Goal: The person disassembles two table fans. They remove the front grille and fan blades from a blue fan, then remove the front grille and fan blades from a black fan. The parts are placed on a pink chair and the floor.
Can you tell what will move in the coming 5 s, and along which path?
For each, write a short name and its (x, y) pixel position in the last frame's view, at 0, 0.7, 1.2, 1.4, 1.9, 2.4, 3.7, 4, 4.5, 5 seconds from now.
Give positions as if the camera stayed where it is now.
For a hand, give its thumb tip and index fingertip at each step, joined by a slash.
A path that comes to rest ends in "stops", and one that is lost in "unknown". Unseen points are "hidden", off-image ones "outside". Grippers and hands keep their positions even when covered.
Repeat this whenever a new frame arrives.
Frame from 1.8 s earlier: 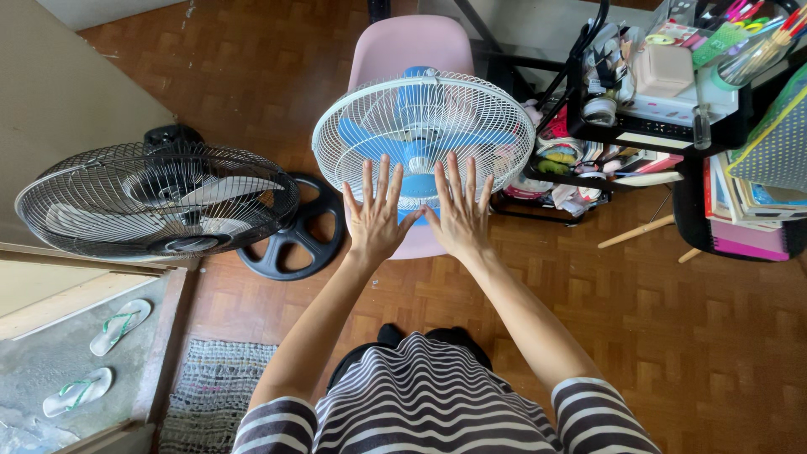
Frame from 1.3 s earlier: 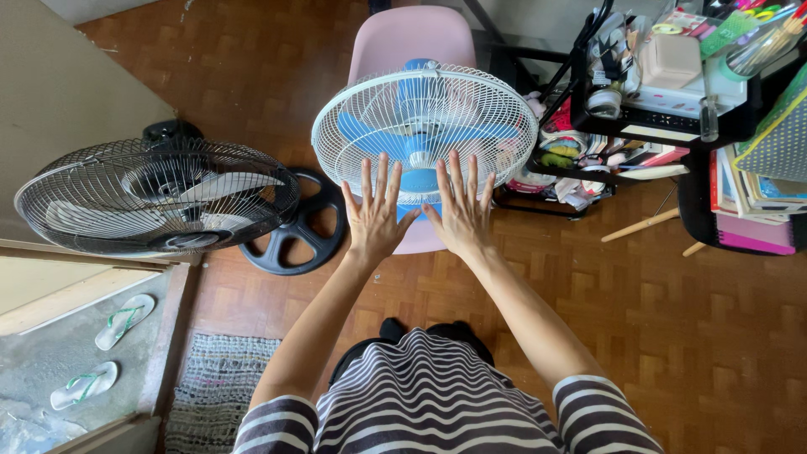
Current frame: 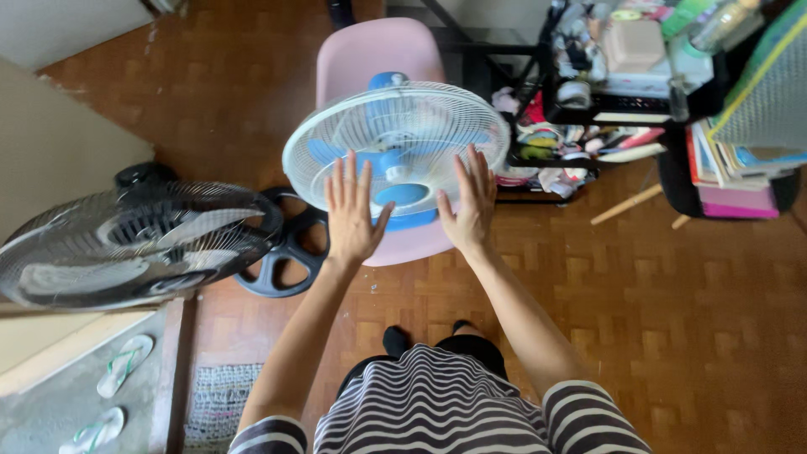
white wire front grille with blue badge: (396, 156) (396, 156) (401, 150) (418, 139) (398, 149) (390, 153) (385, 151) (391, 157) (388, 160) (380, 152)
left hand: (394, 203)/(364, 160) (387, 133)/(342, 96) (412, 114)/(371, 90) (409, 111)/(370, 94) (406, 111)/(366, 94) (406, 112)/(366, 95) (268, 189)/(284, 193) (291, 174)/(302, 189) (297, 168)/(305, 191) (284, 149)/(283, 148)
right hand: (441, 192)/(458, 159) (481, 162)/(490, 141) (492, 119)/(481, 115) (496, 116)/(493, 119) (477, 111)/(489, 129) (478, 113)/(489, 142) (381, 125)/(381, 91) (385, 121)/(386, 91) (379, 122)/(382, 92) (417, 111)/(421, 78)

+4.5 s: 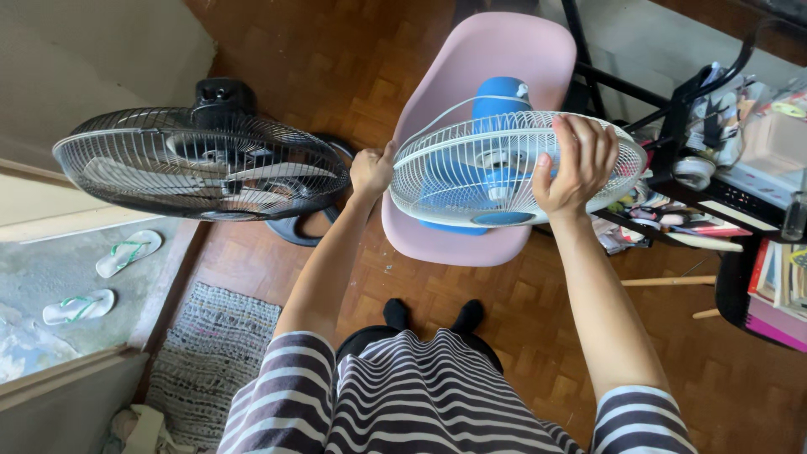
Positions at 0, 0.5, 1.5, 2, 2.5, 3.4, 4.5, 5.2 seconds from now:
white wire front grille with blue badge: (512, 179) (516, 173) (491, 185) (493, 186) (511, 182) (504, 191) stops
left hand: (394, 142)/(391, 166) (410, 130)/(404, 125) (526, 146)/(497, 119) (527, 146)/(494, 117) (390, 182)/(367, 160) (421, 195)/(434, 191) (370, 193)/(376, 190) (376, 176)/(378, 176)
right hand: (544, 151)/(557, 118) (581, 149)/(602, 117) (530, 191)/(516, 194) (528, 201)/(520, 196) (635, 173)/(642, 164) (548, 166)/(555, 136) (631, 182)/(659, 158) (620, 192)/(623, 182)

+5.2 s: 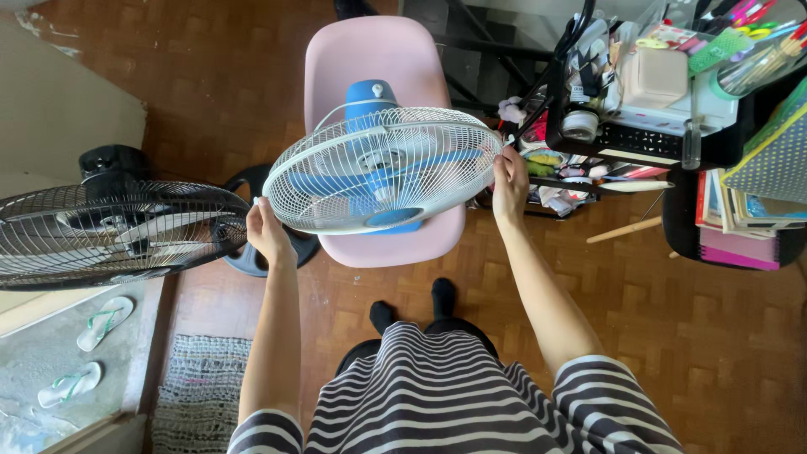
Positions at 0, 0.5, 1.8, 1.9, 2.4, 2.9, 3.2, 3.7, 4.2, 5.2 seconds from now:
white wire front grille with blue badge: (385, 180) (389, 183) (377, 208) (374, 203) (378, 175) (382, 171) (385, 167) (386, 169) (381, 167) (370, 179)
left hand: (261, 200)/(268, 199) (261, 202)/(268, 206) (337, 211)/(344, 211) (315, 220)/(323, 212) (243, 198)/(246, 189) (251, 187)/(252, 180) (263, 184)/(265, 184) (261, 186)/(267, 188) (259, 187)/(271, 188) (254, 206)/(258, 195)
right hand: (500, 158)/(506, 148) (514, 158)/(511, 156) (449, 189)/(442, 185) (459, 184)/(449, 184) (509, 152)/(504, 147) (513, 144)/(509, 150) (515, 140)/(513, 147) (516, 136)/(512, 146) (514, 152)/(512, 154) (495, 172)/(493, 167)

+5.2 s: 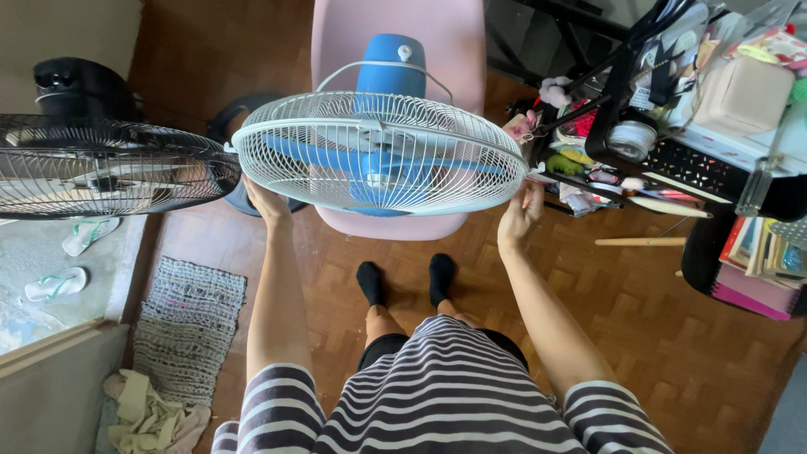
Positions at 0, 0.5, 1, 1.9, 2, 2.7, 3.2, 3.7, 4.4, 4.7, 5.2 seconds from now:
white wire front grille with blue badge: (378, 166) (394, 167) (396, 159) (388, 159) (390, 158) (399, 155) (395, 157) (406, 165) (373, 57) outside outside
left hand: (245, 170)/(252, 155) (251, 177)/(268, 165) (251, 174)/(280, 170) (246, 167)/(272, 162) (245, 170)/(266, 162) (252, 174)/(274, 175) (225, 154)/(239, 155) (173, 163)/(196, 170) (42, 15)/outside (155, 9)/outside outside
right hand: (521, 185)/(520, 177) (528, 175)/(524, 168) (532, 170)/(524, 166) (529, 172)/(521, 166) (528, 169)/(518, 160) (542, 157)/(529, 142) (543, 157)/(529, 136) (571, 161)/(562, 146) (638, 107)/(630, 79) (681, 45)/(650, 32) (599, 13)/outside

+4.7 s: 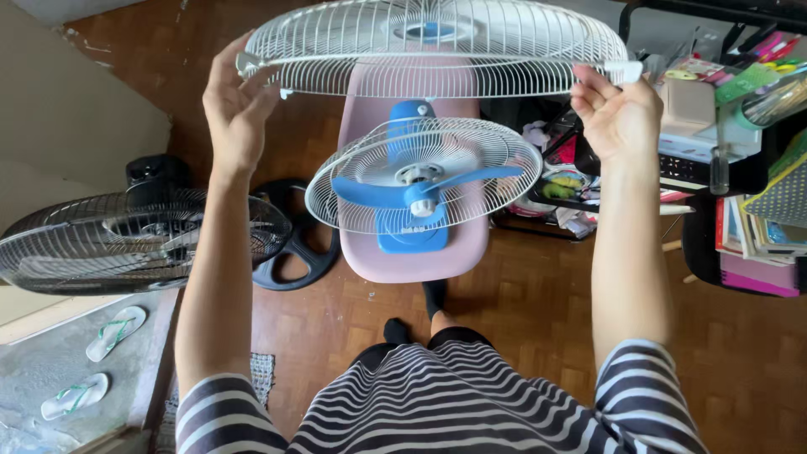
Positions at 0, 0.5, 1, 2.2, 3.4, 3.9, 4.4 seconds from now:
white wire front grille with blue badge: (435, 48) (412, 57) (408, 125) (447, 109) stops
left hand: (262, 93)/(252, 40) (280, 57)/(281, 46) (313, 116)/(309, 106) (360, 199)/(356, 205) (373, 210)/(371, 212) (380, 207)/(376, 213) (378, 207)/(373, 205)
right hand: (629, 70)/(604, 66) (559, 63)/(539, 55) (508, 131)/(492, 137) (440, 208)/(446, 205) (444, 227)/(441, 226) (447, 224)/(445, 220) (420, 212)/(441, 214)

